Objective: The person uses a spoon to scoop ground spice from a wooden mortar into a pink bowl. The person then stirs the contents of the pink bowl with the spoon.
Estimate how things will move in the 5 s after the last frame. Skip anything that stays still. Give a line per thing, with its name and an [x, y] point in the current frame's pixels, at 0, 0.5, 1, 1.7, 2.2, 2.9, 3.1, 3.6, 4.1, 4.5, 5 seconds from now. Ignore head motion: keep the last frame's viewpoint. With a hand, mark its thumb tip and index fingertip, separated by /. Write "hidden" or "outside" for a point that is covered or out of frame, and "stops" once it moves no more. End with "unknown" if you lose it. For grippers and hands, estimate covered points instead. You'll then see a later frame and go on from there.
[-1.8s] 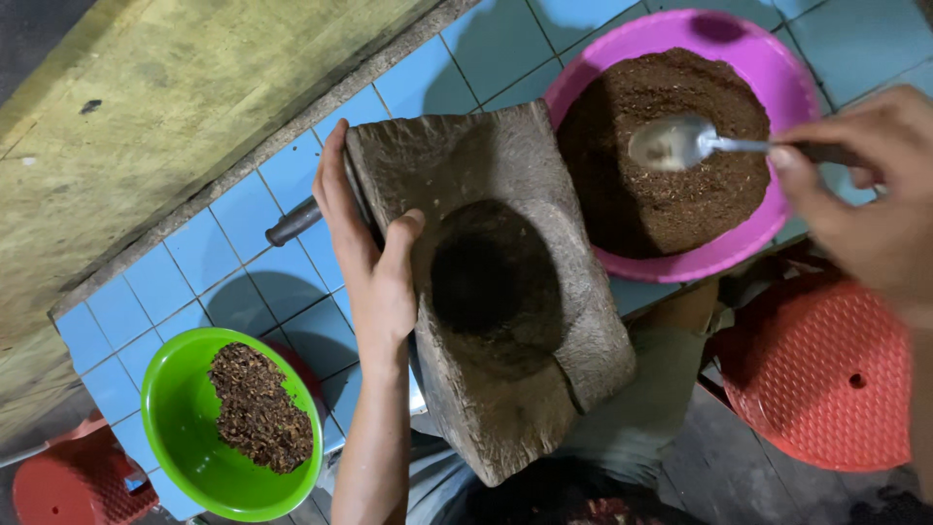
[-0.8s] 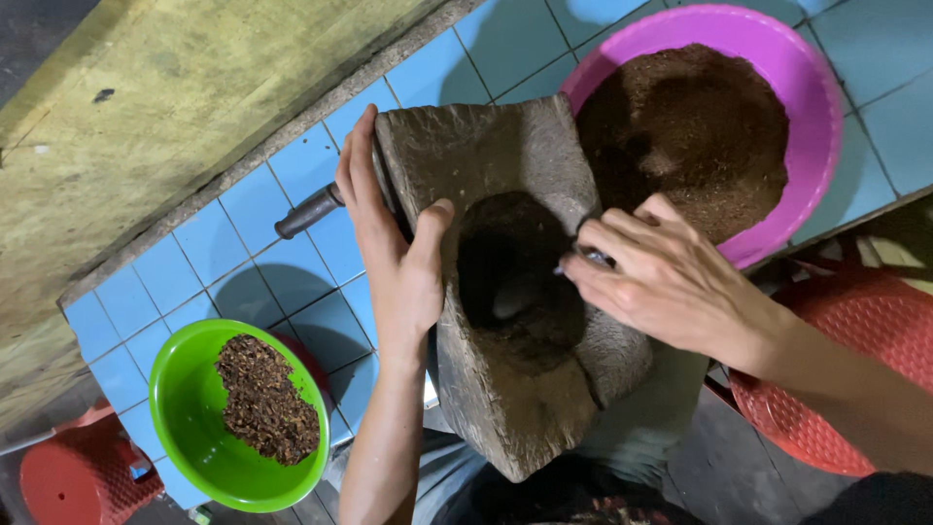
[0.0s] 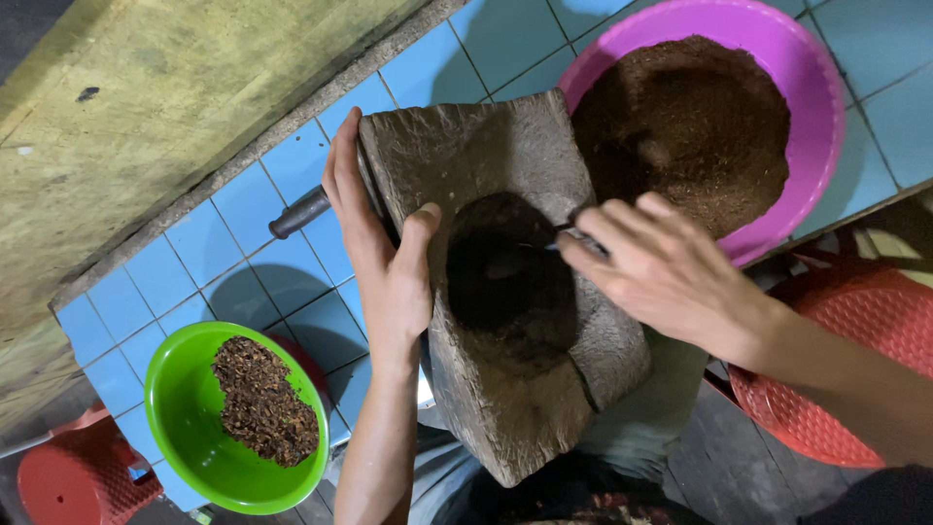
metal spoon: [542, 246] [567, 279] [546, 207] [534, 267] [533, 286] [698, 183] [755, 133] [600, 241] [534, 274] [553, 290] [642, 234]
right hand: [613, 256]/[572, 232] [607, 279]/[601, 260] [587, 214]/[557, 199] [609, 275]/[552, 262] [557, 287]/[555, 281] [739, 194]/[727, 173] [796, 156]/[804, 145] [634, 253]/[624, 247] [596, 270]/[562, 270] [566, 296]/[555, 279] [687, 248]/[663, 234]

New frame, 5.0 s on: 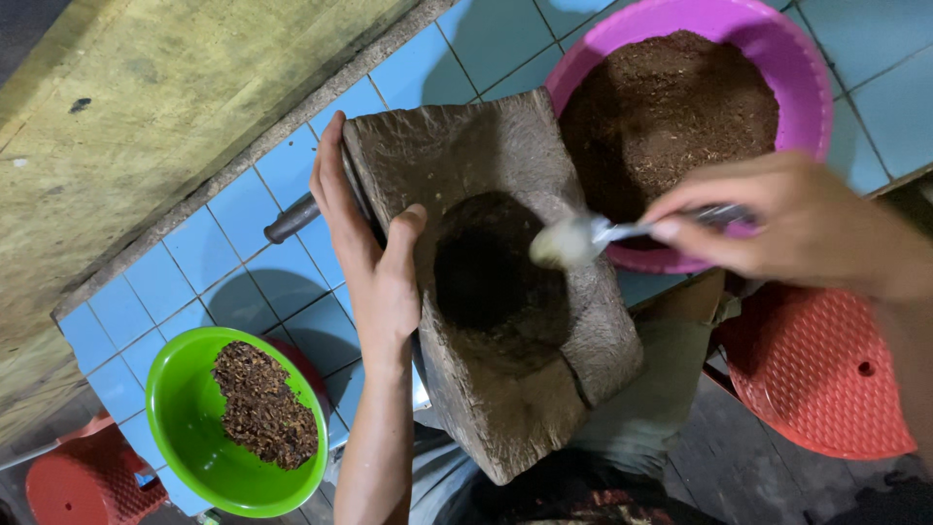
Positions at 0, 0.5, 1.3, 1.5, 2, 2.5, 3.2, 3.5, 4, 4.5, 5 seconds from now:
metal spoon: [627, 230] [730, 158] [531, 282] [535, 292] [775, 139] [531, 246] [540, 291] [558, 300] [731, 132] [564, 225] [492, 263]
wooden block mortar: [493, 277] [494, 274] [493, 276] [491, 276] [489, 277] [493, 278] [498, 281] [494, 279] [488, 279] [475, 287] [399, 307]
left hand: [414, 220]/[339, 120] [415, 216]/[339, 119] [414, 212]/[342, 121] [414, 217]/[339, 123] [410, 222]/[338, 125] [413, 217]/[340, 122] [420, 219]/[346, 121] [413, 220]/[340, 123] [407, 222]/[332, 126] [387, 225]/[308, 135] [289, 243]/[235, 184]
right hand: [672, 244]/[648, 230] [774, 178]/[766, 170] [591, 274]/[555, 273] [565, 291]/[549, 286] [831, 161]/[795, 147] [608, 232]/[544, 235] [571, 295]/[549, 281] [583, 305]/[559, 295] [756, 141]/[750, 133] [584, 254]/[587, 256] [499, 280]/[508, 277]

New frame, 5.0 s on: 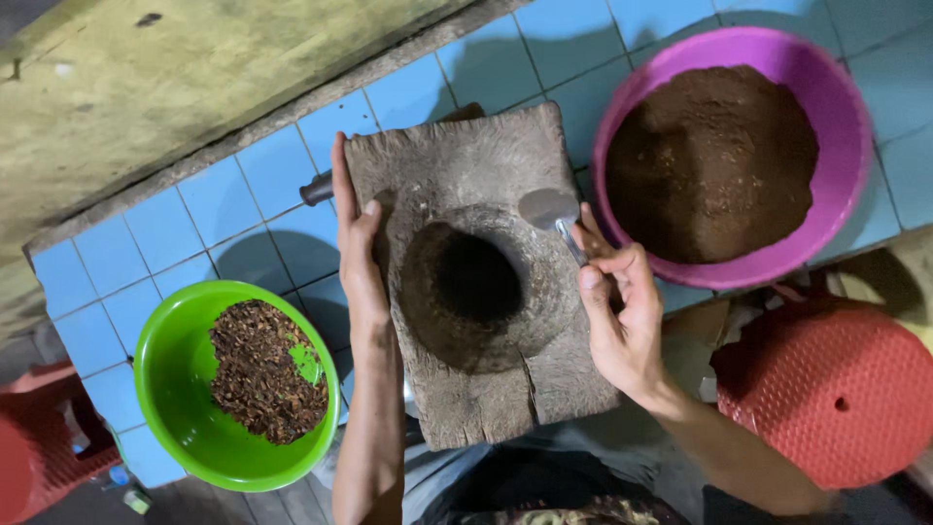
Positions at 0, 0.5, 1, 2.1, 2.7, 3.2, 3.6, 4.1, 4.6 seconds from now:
metal spoon: [573, 248] [527, 257] [568, 222] [468, 177] [553, 324] [592, 311] [604, 318] [555, 244] [519, 204]
wooden block mortar: [478, 277] [467, 285] [485, 275] [445, 293] [436, 293] [419, 300] [432, 269] [399, 218] [378, 196]
left hand: [384, 194]/[335, 127] [358, 227]/[318, 169] [391, 288]/[339, 228] [339, 376]/[329, 348] [316, 247]/[315, 240] [323, 435]/[282, 366] [343, 353]/[339, 336] [314, 307]/[304, 282] [291, 282]/[277, 253]
right hand: [580, 265]/[585, 265] [552, 270]/[561, 268] [606, 243]/[606, 245] [534, 165]/[539, 165] [599, 315]/[596, 322] [623, 298]/[627, 288] [627, 305]/[628, 301] [591, 236]/[594, 223] [564, 193]/[566, 181]

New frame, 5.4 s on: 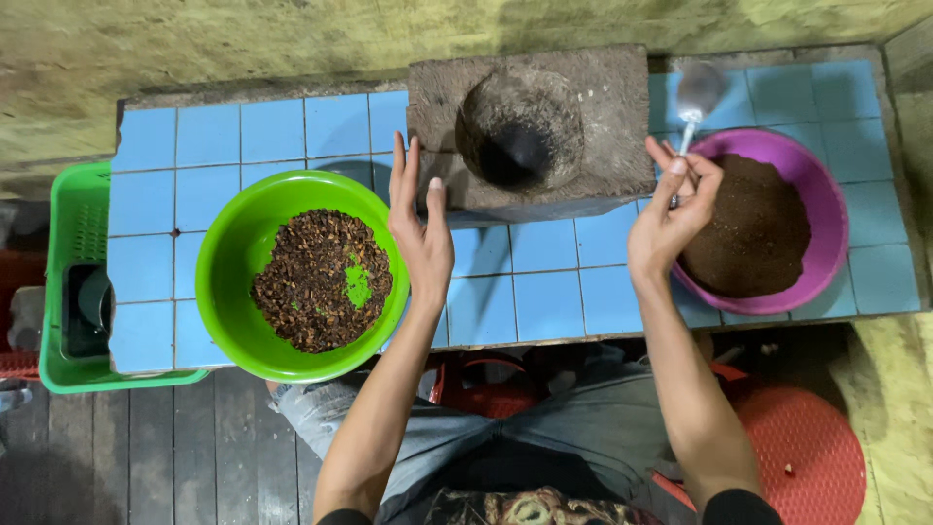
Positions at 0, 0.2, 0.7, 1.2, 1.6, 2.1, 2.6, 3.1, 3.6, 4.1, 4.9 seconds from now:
metal spoon: [688, 134] [643, 139] [599, 151] [600, 152] [604, 154] [604, 154] [612, 155] stops
pink plastic bowl: [755, 220] [755, 220] [755, 220] [755, 220] [755, 220] [755, 220] [755, 220] [747, 214] [742, 219] [738, 220] [714, 244]
left hand: [429, 180]/[409, 134] [442, 182]/[410, 134] [448, 187]/[405, 138] [448, 188]/[408, 139] [451, 187]/[407, 139] [452, 186]/[405, 141] [467, 211]/[424, 162] [635, 257]/[624, 203] [700, 231]/[673, 196] [703, 206]/[669, 185] [670, 231]/[643, 212]
right hand: [676, 164]/[672, 154] [659, 160]/[656, 153] [612, 167]/[617, 160] [625, 158]/[624, 149] [626, 159]/[641, 145] [626, 156]/[641, 145] [681, 142]/[692, 128] [796, 197]/[805, 171] [838, 249]/[866, 231] [840, 276]/[870, 260] [793, 307]/[825, 278]

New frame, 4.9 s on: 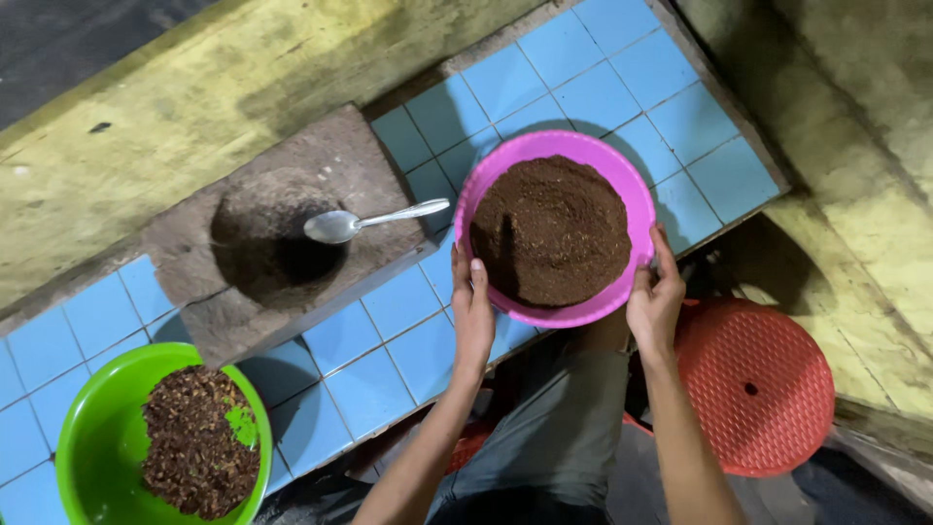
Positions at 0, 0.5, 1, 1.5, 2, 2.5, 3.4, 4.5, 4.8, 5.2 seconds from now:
metal spoon: [376, 219] [376, 219] [376, 219] [376, 219] [376, 219] [376, 219] [376, 219] [365, 201] [408, 279] [426, 376]
wooden block mortar: [284, 233] [284, 233] [284, 233] [284, 233] [284, 233] [284, 233] [307, 221] [295, 213] stops
pink plastic bowl: [555, 229] [537, 284] [494, 339] [436, 376] [404, 395] [398, 398] [398, 398] [398, 398] [398, 398] [407, 391]
left hand: [475, 261]/[460, 242] [450, 331]/[438, 303] [403, 399]/[392, 361] [350, 442]/[339, 404] [318, 465]/[310, 431] [257, 483]/[227, 440] [216, 346]/[197, 330] [260, 381]/[225, 360] [311, 381]/[293, 347] [311, 367]/[312, 343]
right hand: [641, 265]/[654, 225] [619, 317]/[636, 288] [578, 371]/[591, 344] [519, 408]/[526, 376] [495, 411]/[497, 380] [461, 367]/[481, 316] [424, 240]/[449, 224] [418, 175]/[401, 169] [458, 242]/[450, 249] [463, 352]/[456, 347]

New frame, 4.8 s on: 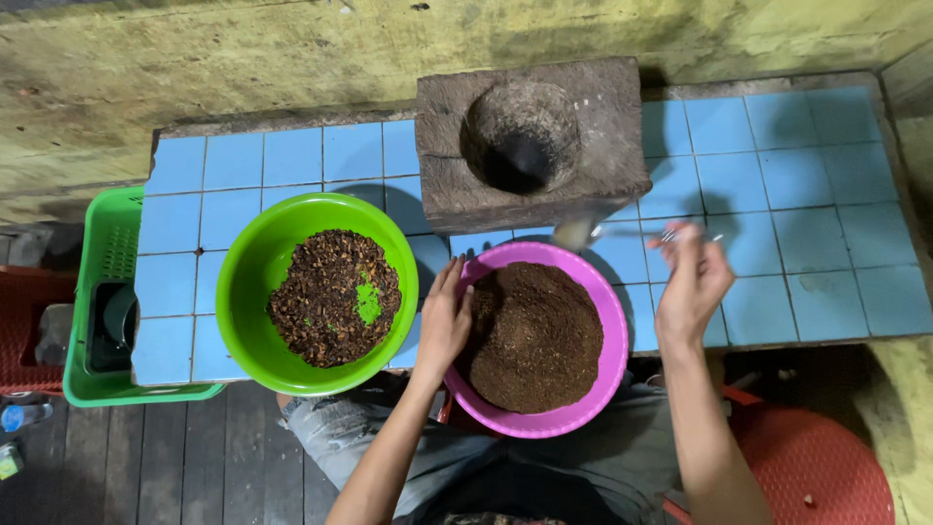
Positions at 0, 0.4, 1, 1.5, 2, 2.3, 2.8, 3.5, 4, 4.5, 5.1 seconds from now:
metal spoon: [630, 235] [577, 329] [574, 290] [570, 328] [555, 314] [593, 323] [577, 312] [547, 296] [558, 304] [568, 308] [556, 308]
left hand: [469, 287]/[462, 253] [463, 278]/[467, 260] [452, 284]/[449, 265] [473, 281]/[450, 256] [444, 298]/[443, 276] [453, 287]/[447, 269] [448, 287]/[451, 269] [448, 295]/[451, 275] stops
right hand: [689, 224]/[669, 228] [612, 326]/[603, 320] [608, 302]/[598, 298] [599, 328]/[589, 328] [578, 332]/[567, 327] [629, 337]/[620, 331] [603, 323]/[592, 317] [562, 312]/[552, 306] [581, 315]/[569, 309] [595, 324]/[586, 321] [595, 331]/[583, 322]

